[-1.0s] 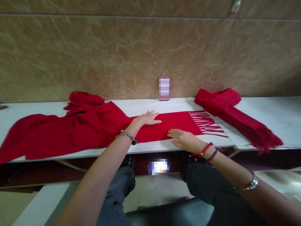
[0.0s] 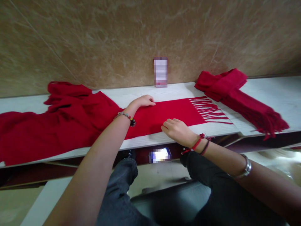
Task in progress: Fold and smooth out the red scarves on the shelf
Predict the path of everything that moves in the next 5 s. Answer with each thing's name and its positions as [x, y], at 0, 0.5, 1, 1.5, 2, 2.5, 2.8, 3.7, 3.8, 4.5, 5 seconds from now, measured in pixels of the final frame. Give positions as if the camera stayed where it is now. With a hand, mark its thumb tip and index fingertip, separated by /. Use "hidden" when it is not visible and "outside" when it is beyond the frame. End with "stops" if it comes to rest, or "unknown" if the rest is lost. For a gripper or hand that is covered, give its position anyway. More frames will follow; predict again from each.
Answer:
long red fringed scarf: [106, 121] [105, 121] [106, 121] [106, 120] [110, 116] [132, 109] [139, 110] [138, 111] [137, 111] [129, 113] [129, 114]
left hand: [154, 105]/[154, 106] [155, 104]/[156, 105] [156, 104]/[158, 104] [156, 98]/[157, 97] [162, 88]/[164, 86] [184, 80]/[186, 79] [184, 93]/[187, 93] [185, 109]/[186, 102] [185, 108]/[186, 101] [179, 109]/[177, 100] [179, 109]/[174, 99]
right hand: [165, 130]/[164, 131] [165, 129]/[164, 132] [165, 130]/[165, 132] [167, 126]/[167, 130] [174, 118]/[170, 118] [202, 107]/[199, 104] [202, 116]/[195, 112] [201, 119]/[191, 117] [202, 118]/[191, 117] [189, 106]/[185, 102] [181, 102]/[178, 98]

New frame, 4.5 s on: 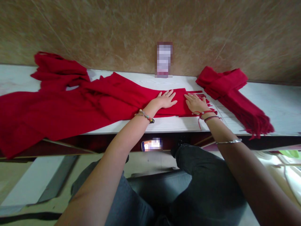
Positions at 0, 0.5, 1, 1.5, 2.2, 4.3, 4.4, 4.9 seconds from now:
long red fringed scarf: [125, 99] [124, 100] [125, 100] [125, 99] [125, 100] [102, 104] [98, 104] [95, 107]
left hand: [177, 102]/[175, 93] [176, 102]/[172, 92] [176, 102]/[173, 92] [176, 101]/[172, 92] [177, 102]/[172, 91] [53, 99]/[47, 96] [47, 98]/[36, 95] [73, 97]/[82, 87]
right hand: [186, 101]/[183, 96] [179, 95]/[177, 91] [187, 94]/[186, 89] [184, 95]/[181, 91] [182, 105]/[180, 98] [170, 111]/[165, 104] [171, 111]/[166, 104] [163, 114]/[159, 106]

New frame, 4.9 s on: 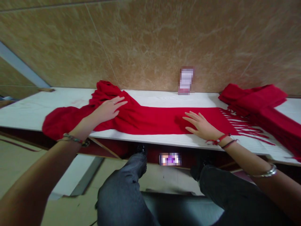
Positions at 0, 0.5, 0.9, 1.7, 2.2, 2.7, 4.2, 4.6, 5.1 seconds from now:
left hand: [118, 110]/[123, 103] [107, 112]/[108, 111] [124, 124]/[127, 122] [160, 128]/[162, 122] [175, 127]/[172, 117] [172, 124]/[168, 114] unknown
right hand: [186, 128]/[181, 119] [184, 131]/[177, 128] [185, 132]/[178, 130] [185, 135]/[177, 132] [185, 129]/[181, 121] [179, 124]/[178, 114] [175, 118]/[175, 112] [171, 119]/[169, 112] [168, 114]/[166, 108]

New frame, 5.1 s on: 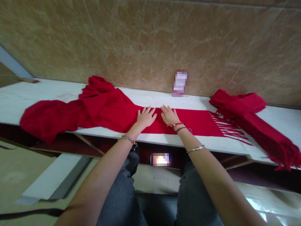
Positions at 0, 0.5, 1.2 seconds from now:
right hand: [162, 114]/[160, 108] [176, 114]/[174, 108] [202, 110]/[203, 108]

